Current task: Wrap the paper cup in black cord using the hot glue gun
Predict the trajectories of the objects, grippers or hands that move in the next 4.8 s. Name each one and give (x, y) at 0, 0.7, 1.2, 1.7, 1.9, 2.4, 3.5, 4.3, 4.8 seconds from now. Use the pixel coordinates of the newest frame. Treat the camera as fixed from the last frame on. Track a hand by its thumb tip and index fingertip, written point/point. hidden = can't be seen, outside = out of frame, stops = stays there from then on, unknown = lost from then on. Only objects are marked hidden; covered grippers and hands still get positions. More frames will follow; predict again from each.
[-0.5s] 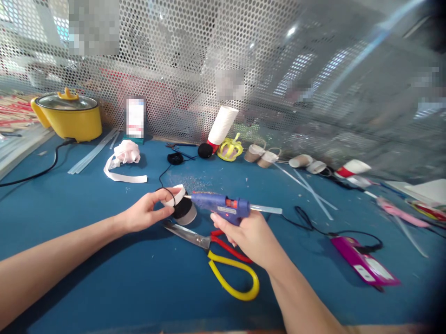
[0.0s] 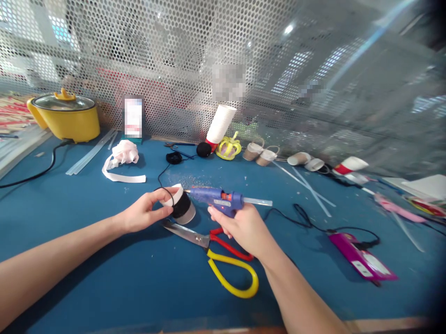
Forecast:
paper cup wrapped in black cord: (181, 205) (181, 205) (181, 207) (181, 205) (181, 202) (185, 206) (190, 218) stops
blue hot glue gun: (220, 199) (223, 172) (220, 174) (215, 178) stops
black cord: (158, 177) (156, 176) (155, 178) (161, 179) (169, 179) (176, 180) (183, 182) stops
left hand: (173, 207)/(170, 210) (173, 209)/(168, 210) (173, 213)/(171, 213) (174, 207)/(175, 208) (173, 203)/(179, 200) (175, 206)/(185, 200) (181, 217)/(186, 218) (180, 218)/(180, 221) (179, 217)/(177, 222)
right hand: (211, 207)/(214, 219) (217, 175)/(217, 181) (190, 169)/(194, 176) (177, 177)/(174, 184) (185, 173)/(183, 182) (198, 175)/(195, 173) (204, 186)/(203, 181) (200, 188)/(200, 186) (197, 190)/(194, 191)

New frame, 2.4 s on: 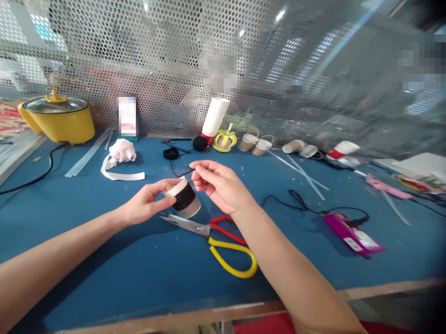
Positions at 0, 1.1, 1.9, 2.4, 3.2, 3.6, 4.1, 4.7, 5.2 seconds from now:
paper cup wrapped in black cord: (185, 198) (190, 208) (192, 208) (192, 207) (182, 193) (180, 197) (180, 198) (182, 192) (179, 194)
left hand: (176, 198)/(184, 192) (181, 207)/(186, 208) (180, 208)/(181, 211) (179, 208)/(178, 212) (178, 205)/(185, 188) (178, 207)/(185, 195) (177, 208)/(185, 198) (178, 205)/(183, 192) (177, 201)/(177, 198)
right hand: (195, 167)/(192, 166) (202, 178)/(201, 173) (199, 180)/(198, 178) (195, 182)/(193, 184) (180, 202)/(183, 179) (183, 195)/(181, 183) (183, 196)/(180, 184) (179, 204)/(184, 179) (178, 206)/(181, 178)

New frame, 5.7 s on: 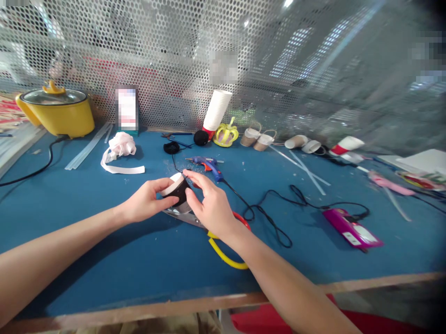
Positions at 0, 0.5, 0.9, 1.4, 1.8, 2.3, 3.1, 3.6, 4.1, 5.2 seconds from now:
black cord: (176, 166) (176, 166) (174, 166) (177, 168) (179, 168) (179, 164) (180, 152) (172, 164) (174, 164) (171, 162)
left hand: (178, 199)/(179, 194) (178, 198)/(179, 194) (176, 197)/(180, 197) (176, 199)/(179, 198) (177, 200)/(180, 199) (180, 194)/(186, 194) (180, 193)/(181, 194) (181, 196)/(186, 196) (180, 196)/(184, 196) (180, 189)/(181, 183)
right hand: (190, 190)/(183, 172) (187, 191)/(185, 173) (180, 197)/(181, 175) (190, 183)/(190, 179) (192, 182)/(193, 181) (195, 178)/(194, 175) (180, 150)/(170, 165) (185, 172)/(191, 177) (170, 166)/(182, 170) (214, 174)/(219, 177)

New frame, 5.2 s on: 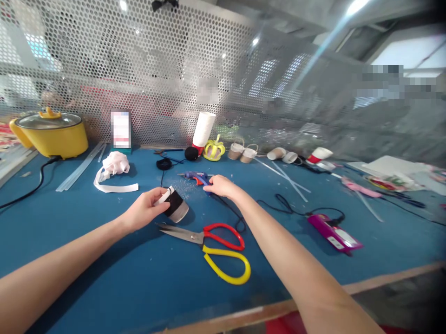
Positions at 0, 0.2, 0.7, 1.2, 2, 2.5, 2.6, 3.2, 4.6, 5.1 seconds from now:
blue hot glue gun: (199, 177) (197, 178) (202, 176) hidden hidden (198, 178) (199, 173) (208, 185) (201, 203) (204, 201)
left hand: (172, 205)/(173, 199) (170, 206)/(172, 189) (171, 206)/(173, 189) (171, 206)/(171, 188) (172, 207)/(174, 198) (171, 207)/(171, 195) (170, 206)/(170, 194) (170, 205)/(170, 194) (171, 208)/(172, 193) (171, 210)/(175, 196)
right hand: (205, 189)/(209, 191) (202, 187)/(203, 188) (166, 186)/(171, 187) (167, 193)/(173, 195) (169, 174)/(176, 183) (202, 185)/(203, 183) (204, 182)/(206, 176) (201, 199)/(203, 201) (199, 211)/(198, 211) (201, 209)/(200, 210)

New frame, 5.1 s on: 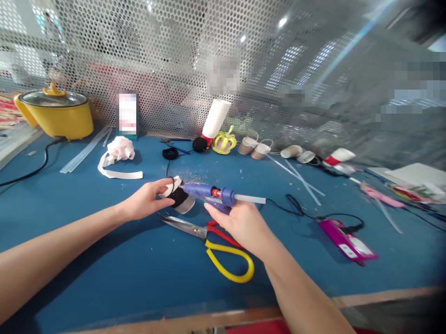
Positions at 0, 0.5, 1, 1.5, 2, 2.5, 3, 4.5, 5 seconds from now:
blue hot glue gun: (213, 195) (214, 194) (217, 192) (207, 201) (217, 188) (216, 186) (223, 179) hidden hidden
black cord: (168, 169) (167, 169) (168, 170) (167, 169) (167, 169) (167, 169) (167, 169) (189, 164) (190, 169)
left hand: (176, 201)/(181, 187) (176, 202)/(182, 185) (177, 202)/(183, 185) (176, 202)/(182, 189) (176, 203)/(181, 185) (176, 204)/(182, 186) (175, 203)/(180, 182) (175, 202)/(179, 182) (176, 203)/(179, 198)
right hand: (208, 204)/(207, 204) (209, 203)/(207, 205) (210, 201)/(208, 202) (205, 209)/(204, 211) (209, 199)/(211, 204) (208, 197)/(211, 204) (213, 192)/(218, 200) (191, 168)/(193, 172) (195, 171)/(198, 179)

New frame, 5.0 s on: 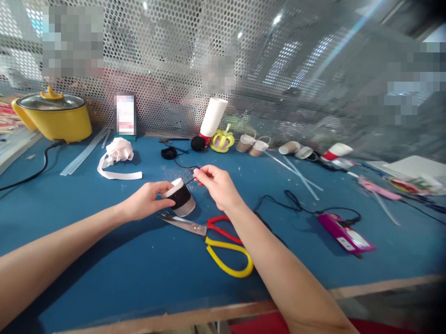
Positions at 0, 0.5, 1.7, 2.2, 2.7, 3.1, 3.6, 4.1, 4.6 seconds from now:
black cord: (188, 168) (186, 170) (186, 167) (178, 170) (181, 168) (177, 170) (171, 170) (169, 169) (166, 159)
left hand: (175, 202)/(178, 197) (177, 202)/(178, 200) (181, 205)/(180, 200) (177, 201)/(178, 203) (176, 200)/(176, 202) (177, 200)/(176, 201) (177, 198)/(171, 204) (178, 200)/(171, 207) (179, 203)/(173, 208)
right hand: (193, 170)/(196, 178) (192, 172)/(195, 178) (192, 175)/(194, 183) (182, 183)/(181, 186) (185, 180)/(185, 184) (183, 182)/(183, 186) (172, 170)/(175, 174) (166, 147)/(171, 161) (130, 99)/(142, 112)

